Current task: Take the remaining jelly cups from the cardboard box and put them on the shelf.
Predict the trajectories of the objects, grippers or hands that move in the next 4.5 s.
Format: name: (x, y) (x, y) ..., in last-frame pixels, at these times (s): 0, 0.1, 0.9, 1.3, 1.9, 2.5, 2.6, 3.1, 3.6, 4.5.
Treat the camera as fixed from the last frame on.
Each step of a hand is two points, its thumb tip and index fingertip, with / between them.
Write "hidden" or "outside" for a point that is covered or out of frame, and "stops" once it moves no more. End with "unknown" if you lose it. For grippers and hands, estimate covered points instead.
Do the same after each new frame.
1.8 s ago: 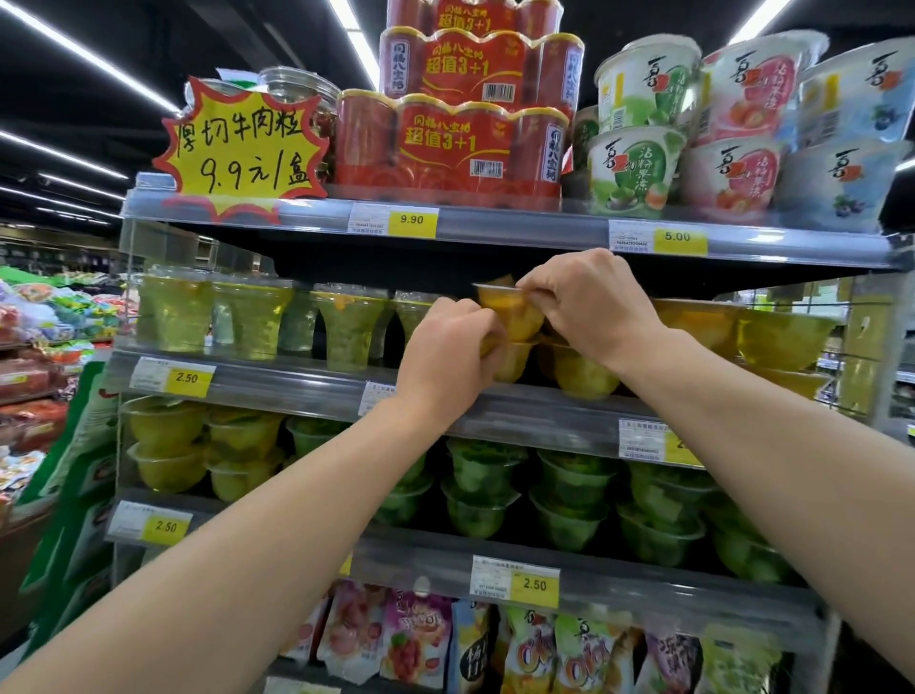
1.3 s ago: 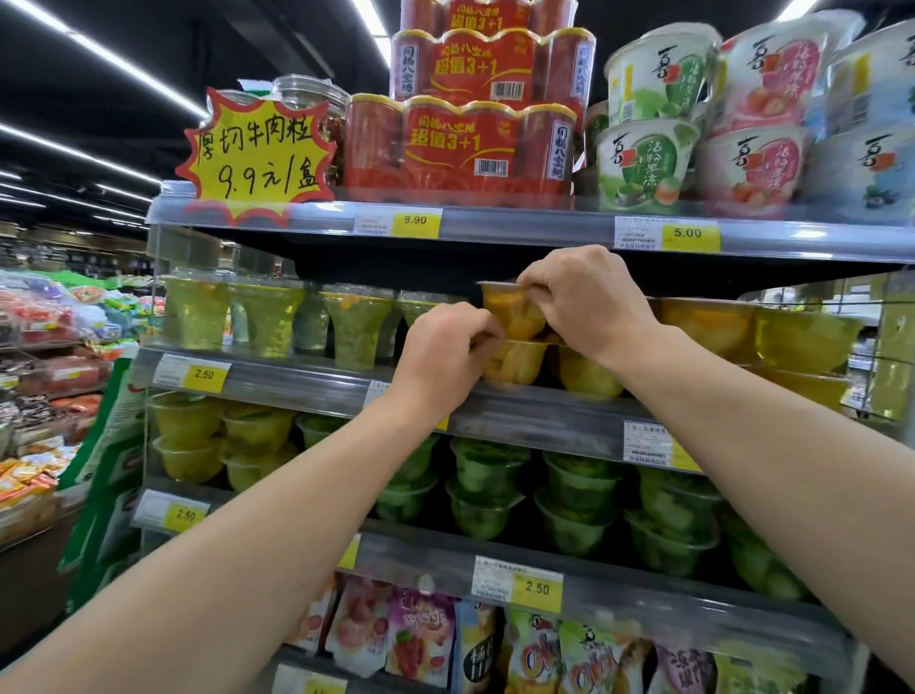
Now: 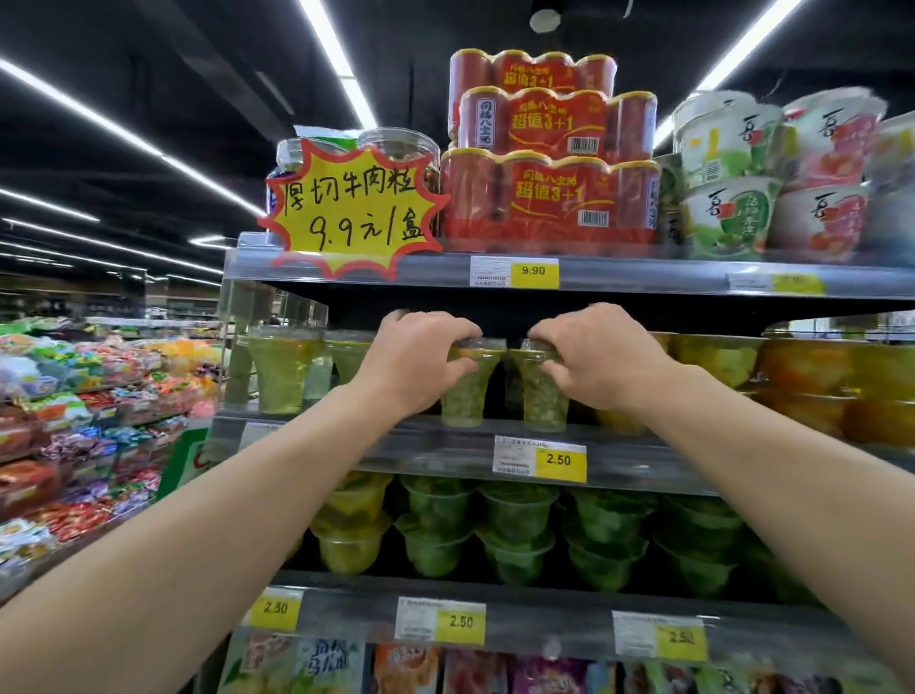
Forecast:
tall yellow-green jelly cup: (282, 372) (282, 372) (285, 370) (283, 371) (287, 372) (278, 372) (276, 373) (270, 370) (272, 373) (291, 414)
tall green jelly cup with fruit bits: (350, 358) (350, 358) (350, 358) (372, 375) (371, 376) (364, 375) (362, 376) (360, 375) (355, 377) (379, 406)
left hand: (473, 358)/(474, 328) (473, 360)/(474, 328) (302, 349)/(299, 304) (291, 353)/(300, 319) (288, 352)/(306, 315) (275, 355)/(292, 313) (277, 351)/(291, 309) (249, 353)/(273, 313) (297, 347)/(300, 316) outside/(460, 624)
right hand: (536, 357)/(533, 336) (537, 360)/(531, 334) (357, 347)/(364, 310) (373, 352)/(371, 333) (374, 355)/(366, 324) (362, 358)/(367, 319) (361, 353)/(365, 314) (378, 352)/(368, 319) (383, 351)/(372, 327) outside/(512, 648)

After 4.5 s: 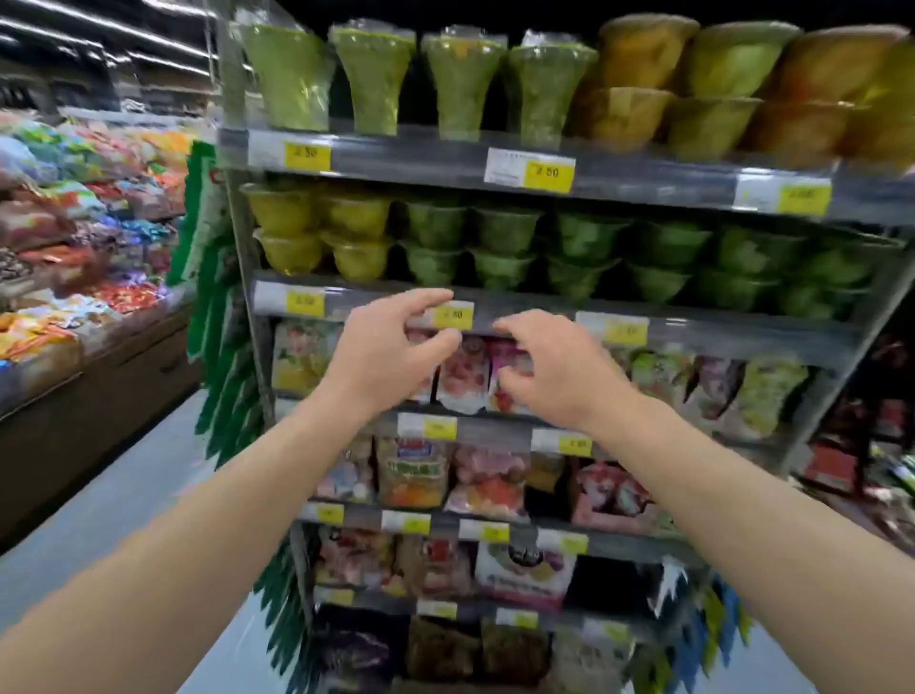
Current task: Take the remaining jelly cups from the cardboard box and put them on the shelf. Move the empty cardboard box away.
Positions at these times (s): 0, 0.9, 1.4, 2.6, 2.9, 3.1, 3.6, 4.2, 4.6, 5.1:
left hand: (453, 332)/(451, 290) outside outside outside outside outside unknown
right hand: (498, 366)/(492, 318) outside outside outside outside outside outside outside outside outside

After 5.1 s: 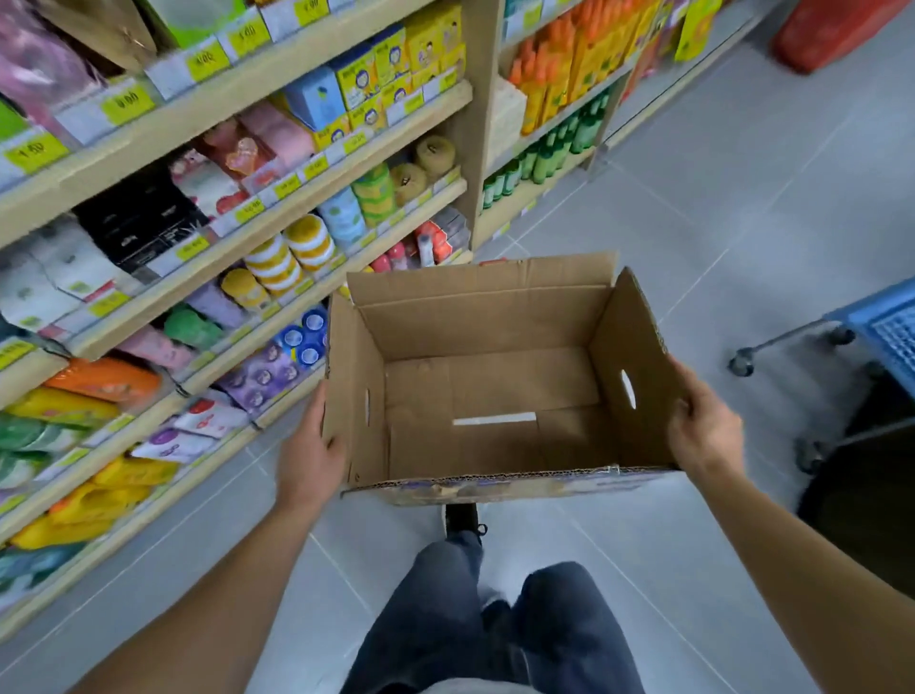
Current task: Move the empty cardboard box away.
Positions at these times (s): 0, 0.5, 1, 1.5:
empty open cardboard box: (496, 386) (529, 262) (493, 278) (472, 297)
left hand: (340, 437)/(321, 380) (433, 354)/(404, 320) (446, 357)/(424, 338) (439, 365)/(419, 350)
right hand: (687, 407)/(671, 357) (644, 250)/(618, 227) (569, 255)/(551, 244) (541, 280)/(527, 268)

